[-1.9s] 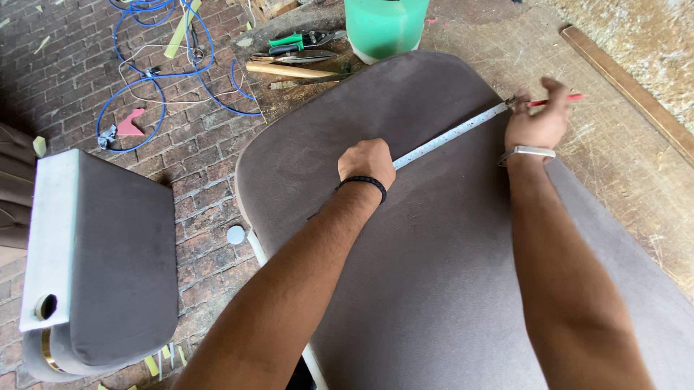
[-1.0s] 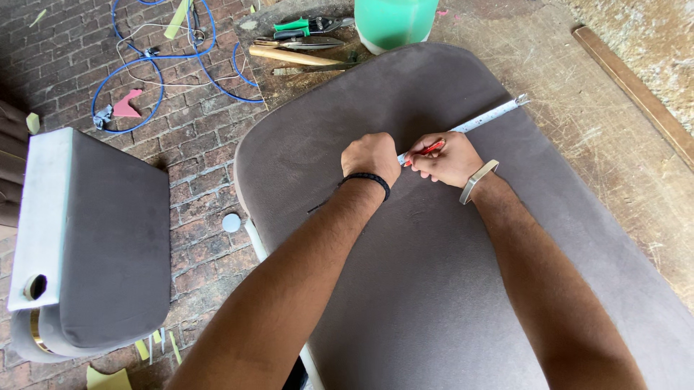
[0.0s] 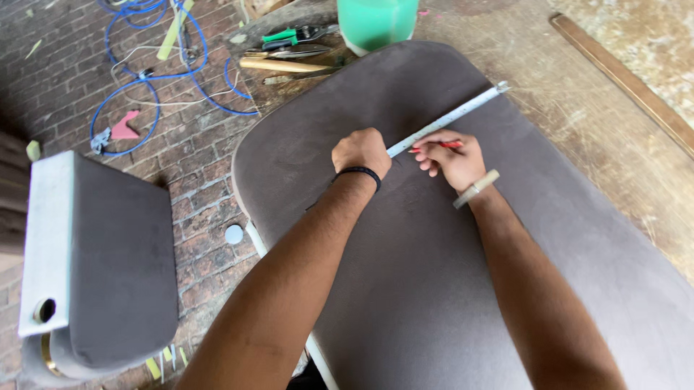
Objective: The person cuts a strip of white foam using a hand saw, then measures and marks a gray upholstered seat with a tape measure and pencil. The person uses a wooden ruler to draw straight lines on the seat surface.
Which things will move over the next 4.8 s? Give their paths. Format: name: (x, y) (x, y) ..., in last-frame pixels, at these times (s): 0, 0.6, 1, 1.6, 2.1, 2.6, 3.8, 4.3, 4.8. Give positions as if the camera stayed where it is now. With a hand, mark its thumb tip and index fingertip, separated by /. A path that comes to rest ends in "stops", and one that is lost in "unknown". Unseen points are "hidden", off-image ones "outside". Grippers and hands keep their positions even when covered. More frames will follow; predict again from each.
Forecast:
blue tape measure: (391, 152) (473, 277) (546, 353) outside outside outside outside outside outside
red pencil: (438, 146) outside outside outside outside hidden outside outside outside
left hand: (380, 157)/(374, 154) (454, 273)/(454, 266) (528, 354)/(524, 344) outside outside outside outside outside outside
right hand: (429, 150)/(419, 150) outside (656, 386)/(693, 389) outside outside outside outside outside outside

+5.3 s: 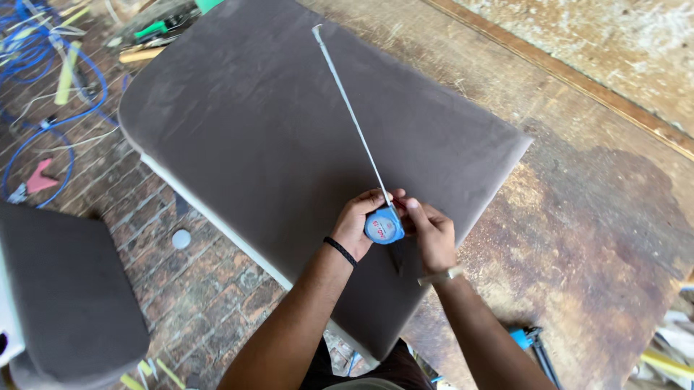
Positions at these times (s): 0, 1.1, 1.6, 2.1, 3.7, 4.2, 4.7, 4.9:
blue tape measure: (383, 225) (343, 233) (337, 233) (324, 228) (309, 204) (319, 209) (356, 211) (421, 196)
red pencil: (403, 198) (366, 234) (359, 233) (346, 226) (330, 210) (339, 216) (377, 218) (436, 203)
black smartphone: hidden outside (411, 313) (425, 268) (322, 348) hidden hidden hidden
left hand: (380, 193)/(390, 196) (355, 209)/(361, 217) (350, 209)/(356, 218) (336, 203)/(344, 212) (326, 184)/(337, 196) (339, 190)/(350, 202) (378, 195)/(389, 202) (439, 194)/(451, 179)
right hand: (416, 210)/(408, 209) outside (386, 342)/(424, 288) (428, 287)/(436, 247) (351, 379)/(338, 316) unknown

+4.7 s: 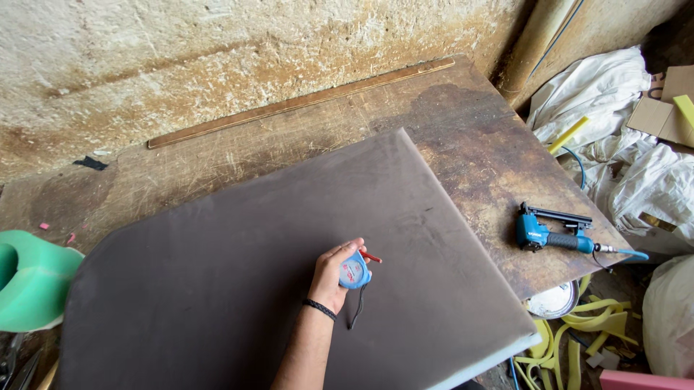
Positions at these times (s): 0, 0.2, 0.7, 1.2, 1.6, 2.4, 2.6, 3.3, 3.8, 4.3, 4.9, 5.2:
blue tape measure: (354, 272) (368, 216) (367, 156) (359, 153) (355, 154) (319, 270) (290, 309) (271, 330) (19, 348) hidden hidden hidden
red pencil: (370, 257) (381, 209) (371, 147) (362, 143) (359, 144) (325, 252) (293, 289) (273, 301) (194, 333) (242, 349) (428, 266) (509, 226)
long wooden ruler: (306, 101) (306, 101) (306, 101) (317, 103) (322, 120) (303, 230) (307, 246) (304, 263) (304, 263) (304, 263) (345, 282) (339, 275)
left hand: (354, 244)/(361, 240) (377, 202)/(368, 189) (371, 144)/(358, 136) (364, 141)/(349, 135) (359, 141)/(346, 136) (313, 259)/(304, 245) (280, 296)/(272, 281) (268, 309)/(269, 296) (15, 339)/(27, 318) (136, 294)/(139, 291) (245, 335)/(240, 303) (253, 312)/(234, 284)
right hand: (545, 367)/(549, 373) (550, 300)/(550, 304) (398, 130)/(399, 114) (353, 117)/(345, 89) (358, 118)/(356, 106) (374, 209)/(362, 192) (371, 229)/(359, 201) (292, 308)/(287, 295) (206, 345)/(204, 327) (245, 364)/(239, 355) (408, 272)/(413, 258) (481, 220)/(487, 229)

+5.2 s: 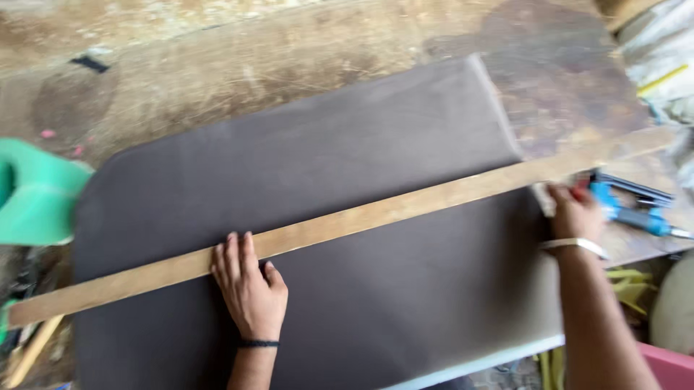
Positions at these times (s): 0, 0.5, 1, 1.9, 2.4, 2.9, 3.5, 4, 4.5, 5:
red pencil: (578, 193) (564, 177) (530, 155) (532, 160) (376, 215) (378, 212) (493, 176) (511, 159) (291, 234) (268, 235)
long wooden ruler: (363, 219) (386, 215) (354, 195) (362, 173) (344, 170) (343, 170) (348, 170) (349, 173) (383, 177) (357, 186)
left hand: (277, 258)/(256, 227) (325, 238)/(291, 213) (304, 216)/(273, 194) (274, 220)/(246, 197) (174, 237)/(155, 214) (176, 237)/(155, 215) (283, 198)/(274, 186) (292, 200)/(284, 191) (314, 205)/(311, 190) (262, 219)/(262, 206)
right hand: (544, 182)/(548, 192) (537, 170)/(544, 186) (512, 150)/(516, 168) (497, 157)/(514, 152) (365, 225)/(369, 209) (371, 221)/(374, 207) (499, 180)/(493, 175) (505, 158)/(504, 161) (291, 236)/(298, 232) (244, 243)/(253, 251)

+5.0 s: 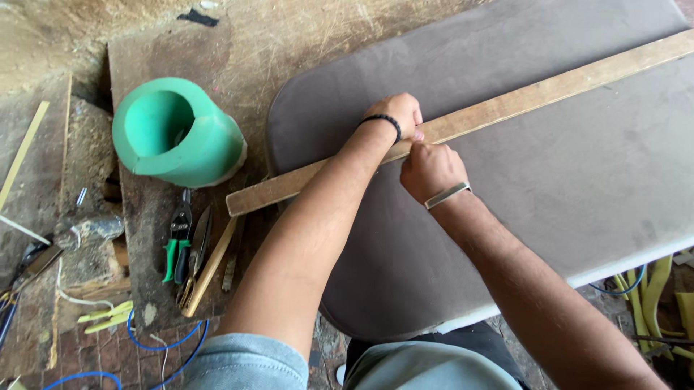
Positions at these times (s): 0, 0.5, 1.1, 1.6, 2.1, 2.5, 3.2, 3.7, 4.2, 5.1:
red pencil: (436, 148) (413, 150) (637, 72) (658, 58) (422, 146) (454, 139) (613, 79) outside (577, 121) (472, 370)
long wooden ruler: (477, 117) (468, 114) (497, 104) (496, 102) (494, 106) (481, 114) (488, 107) (495, 100) (511, 149) (422, 299)
left hand: (419, 138)/(415, 126) (409, 136)/(408, 124) (391, 143)/(388, 129) (389, 142)/(386, 128) (402, 140)/(398, 128) (416, 136)/(403, 120) (399, 128)/(403, 121) (391, 127)/(399, 117) (422, 172)/(407, 142) (400, 211)/(375, 176)
right hand: (412, 158)/(419, 166) (419, 142)/(423, 151) (658, 63)/(652, 67) (668, 57)/(666, 60) (428, 145)/(420, 146) (462, 131)/(458, 132) (632, 71)/(621, 72) outside/(691, 11) (584, 136)/(580, 128) (457, 370)/(462, 348)

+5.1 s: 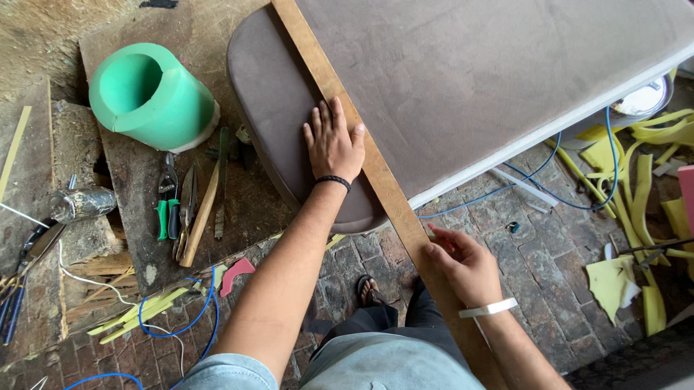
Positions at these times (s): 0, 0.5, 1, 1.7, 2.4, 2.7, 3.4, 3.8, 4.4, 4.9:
red pencil: (442, 243) (418, 252) (422, 249) (423, 243) (340, 71) (347, 73) (359, 75) (367, 77) (337, 72) (343, 72)
long wooden ruler: (390, 195) (371, 205) (373, 200) (355, 160) (356, 150) (351, 140) stops
left hand: (360, 125)/(331, 95) (333, 128)/(313, 101) (337, 127)/(315, 101) (336, 121)/(316, 95) (356, 157)/(328, 107) (360, 158)/(333, 113) (360, 160)/(332, 112) (360, 163)/(327, 97) (359, 163)/(333, 116) (360, 163)/(336, 113)
right hand: (429, 245)/(431, 228) (412, 259)/(413, 244) (413, 256)/(414, 241) (411, 248)/(412, 236) (350, 68)/(346, 67) (339, 73)/(340, 71) (329, 71)/(333, 73) (375, 74)/(366, 79) (338, 71)/(336, 69) (341, 79)/(341, 75)

